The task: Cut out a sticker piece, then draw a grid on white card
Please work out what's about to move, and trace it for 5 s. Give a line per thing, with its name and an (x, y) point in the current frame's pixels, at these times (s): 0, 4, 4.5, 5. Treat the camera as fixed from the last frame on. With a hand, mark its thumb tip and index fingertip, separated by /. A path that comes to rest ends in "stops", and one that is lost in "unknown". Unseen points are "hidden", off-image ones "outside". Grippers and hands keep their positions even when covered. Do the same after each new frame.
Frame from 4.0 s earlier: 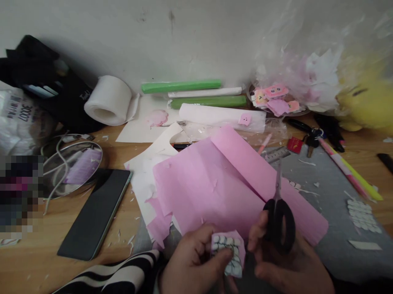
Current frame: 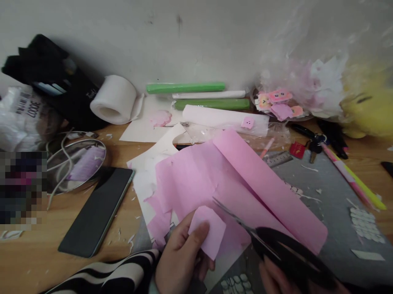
small pink paper piece: (208, 230) (202, 225) stops
left hand: (212, 217)/(214, 229) (213, 223)/(216, 253) (209, 223)/(218, 248) (211, 222)/(224, 244)

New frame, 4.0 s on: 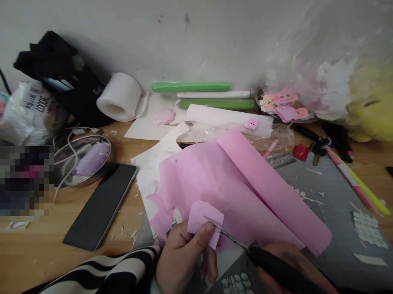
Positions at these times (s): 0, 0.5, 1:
left hand: (216, 221)/(218, 251) (212, 221)/(220, 246) (214, 220)/(226, 242)

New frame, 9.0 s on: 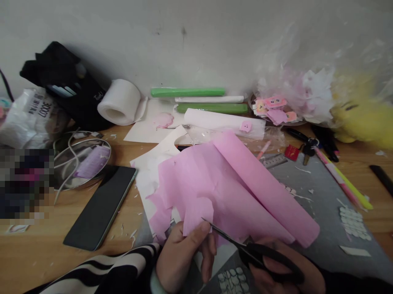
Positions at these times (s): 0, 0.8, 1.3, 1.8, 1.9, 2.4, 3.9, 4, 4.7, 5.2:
left hand: (206, 219)/(215, 255) (204, 218)/(214, 253) (208, 220)/(213, 256) (207, 219)/(215, 254) (207, 217)/(218, 251) (205, 217)/(218, 243) (204, 212)/(214, 242) (205, 214)/(215, 244) (209, 215)/(220, 245) (207, 215)/(220, 241)
right hand: (266, 252)/(269, 283) (267, 250)/(265, 284) (267, 255)/(268, 285) (261, 258)/(266, 277) (263, 255)/(267, 277) (266, 248)/(265, 283) (266, 251)/(264, 284) (266, 250)/(264, 284) (250, 266)/(261, 277) (264, 258)/(265, 282)

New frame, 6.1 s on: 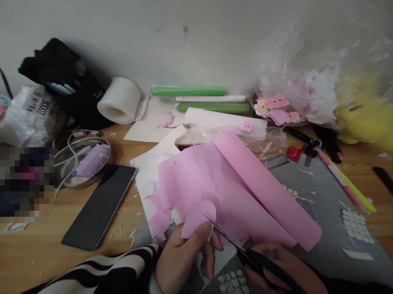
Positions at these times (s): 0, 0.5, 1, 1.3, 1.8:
left hand: (211, 219)/(221, 248) (210, 217)/(221, 245) (205, 213)/(217, 243) (209, 215)/(219, 244) (209, 217)/(219, 245)
right hand: (263, 270)/(264, 285) (252, 270)/(262, 285) unknown

